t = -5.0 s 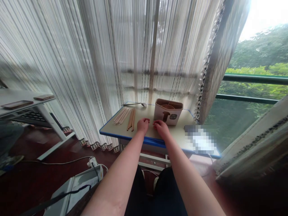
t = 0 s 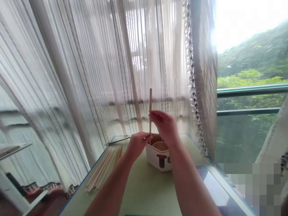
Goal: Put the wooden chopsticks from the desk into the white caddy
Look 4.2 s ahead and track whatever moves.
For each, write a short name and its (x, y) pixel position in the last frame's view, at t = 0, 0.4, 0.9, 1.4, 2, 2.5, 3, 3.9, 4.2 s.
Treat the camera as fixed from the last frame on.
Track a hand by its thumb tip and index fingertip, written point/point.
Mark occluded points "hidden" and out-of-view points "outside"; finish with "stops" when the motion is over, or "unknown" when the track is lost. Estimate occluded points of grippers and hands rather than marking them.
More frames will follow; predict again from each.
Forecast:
wooden chopstick: (150, 117) (173, 112) (167, 115) (165, 122) (162, 128) (161, 131) (161, 132) (159, 137) (159, 136)
left hand: (152, 137)/(153, 135) (170, 129)/(170, 130) (167, 132)/(167, 131) (166, 134)/(166, 132) (163, 135)/(164, 134) (163, 136)/(163, 134) (162, 134)/(162, 134) (121, 144)/(121, 142) (104, 169)/(107, 163)
right hand: (151, 115)/(149, 113) (175, 110)/(174, 108) (167, 113)/(166, 113) (164, 119)/(163, 119) (163, 118)/(161, 116) (161, 125)/(159, 124) (163, 126)/(161, 126) (152, 125)/(152, 124) (122, 181)/(120, 177)

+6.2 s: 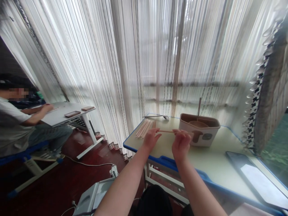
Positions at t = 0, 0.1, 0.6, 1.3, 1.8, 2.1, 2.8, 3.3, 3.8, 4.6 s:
wooden chopstick: (198, 114) (198, 114) (198, 114) (198, 114) (198, 114) (198, 114) (198, 114) (198, 114) (203, 110) (200, 111)
wooden chopstick: (171, 131) (170, 132) (173, 116) (227, 88) (221, 88) (219, 91) (216, 96) (211, 98) (205, 108) (202, 110)
left hand: (162, 134)/(161, 130) (163, 134)/(162, 132) (165, 126)/(165, 125) (213, 109)/(213, 110) (212, 106)/(211, 105) (211, 107)/(208, 106) (208, 109)/(208, 109) (206, 109)/(205, 110) (200, 99)/(196, 96) (200, 104)/(199, 105)
right hand: (178, 136)/(180, 133) (177, 134)/(180, 131) (177, 115)/(176, 112) (227, 86)/(224, 85) (222, 86)/(217, 85) (219, 88)/(216, 89) (216, 92)/(214, 91) (209, 94)/(208, 93) (201, 109)/(200, 109) (198, 110)/(199, 111)

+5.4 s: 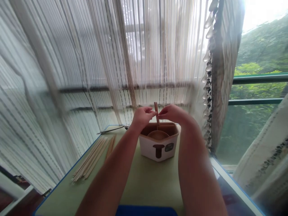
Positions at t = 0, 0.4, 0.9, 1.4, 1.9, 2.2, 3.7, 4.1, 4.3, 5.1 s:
wooden chopstick: (158, 119) (159, 125) (159, 125) (159, 125) (159, 125) (159, 125) (159, 125) (159, 125) (159, 125) (163, 121)
wooden chopstick: (112, 148) (112, 148) (112, 148) (112, 148) (129, 146) (129, 147) (170, 98) (168, 101) (167, 106) (162, 119)
left hand: (156, 112)/(152, 109) (106, 134)/(105, 131) (89, 160)/(92, 155) unknown
right hand: (159, 118)/(160, 117) (125, 142)/(125, 140) (111, 185)/(102, 185) (111, 189)/(104, 191) (131, 155)/(131, 143) (125, 160)/(126, 147) (179, 90)/(176, 86) (174, 92)/(171, 90) (169, 98)/(168, 96) (163, 120)/(162, 121)

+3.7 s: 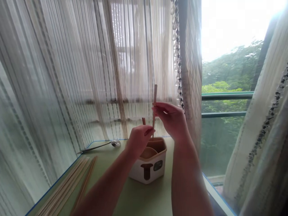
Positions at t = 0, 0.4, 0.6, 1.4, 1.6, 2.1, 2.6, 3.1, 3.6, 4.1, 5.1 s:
wooden chopstick: (144, 124) (144, 124) (144, 124) (146, 135) (145, 135) (145, 134) (144, 135) (144, 138) stops
wooden chopstick: (146, 124) (146, 124) (146, 124) (147, 135) (147, 134) (147, 134) (146, 135) stops
wooden chopstick: (154, 112) (153, 115) (152, 119) (149, 132) (149, 133) (149, 132) (148, 133) stops
wooden chopstick: (88, 179) (88, 179) (88, 179) (88, 179) (88, 179) (88, 179) (88, 179) (88, 179) (88, 179) (88, 179) (102, 173)
left hand: (154, 130)/(154, 130) (149, 129)/(148, 128) (139, 122)/(136, 120) (144, 127)/(143, 126) (144, 127)/(143, 126) (143, 125)/(143, 122) (143, 126)/(143, 123) (135, 135)/(135, 129) (72, 173)/(73, 167) (66, 186)/(75, 172) (75, 187)/(83, 174)
right hand: (156, 109)/(154, 105) (153, 110)/(151, 107) (150, 114)/(150, 111) (148, 133)/(147, 134) (147, 134)/(148, 135) (146, 132)/(146, 133) (145, 135)/(145, 136) (148, 135)/(146, 132) (103, 146)/(101, 140) (91, 208)/(74, 211) (88, 191)/(84, 189)

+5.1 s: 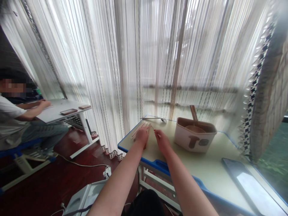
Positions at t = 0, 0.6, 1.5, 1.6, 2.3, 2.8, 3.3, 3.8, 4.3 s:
wooden chopstick: (156, 132) (162, 129) (169, 109) (184, 100) (202, 98) (206, 98) (203, 101) (196, 113) (196, 115)
left hand: (147, 130)/(149, 126) (156, 132)/(156, 132) (165, 121)/(167, 119) (175, 116)/(176, 114) (209, 111)/(207, 112) (205, 111)/(204, 111) (205, 114)/(205, 114) (198, 107)/(195, 108) (194, 109)/(192, 109)
right hand: (157, 133)/(154, 132) (163, 130)/(162, 129) (176, 105)/(173, 104) (190, 98)/(187, 97) (220, 90)/(214, 89) (217, 90)/(212, 90) (212, 92)/(208, 91) (201, 102)/(198, 103) (197, 109)/(198, 110)

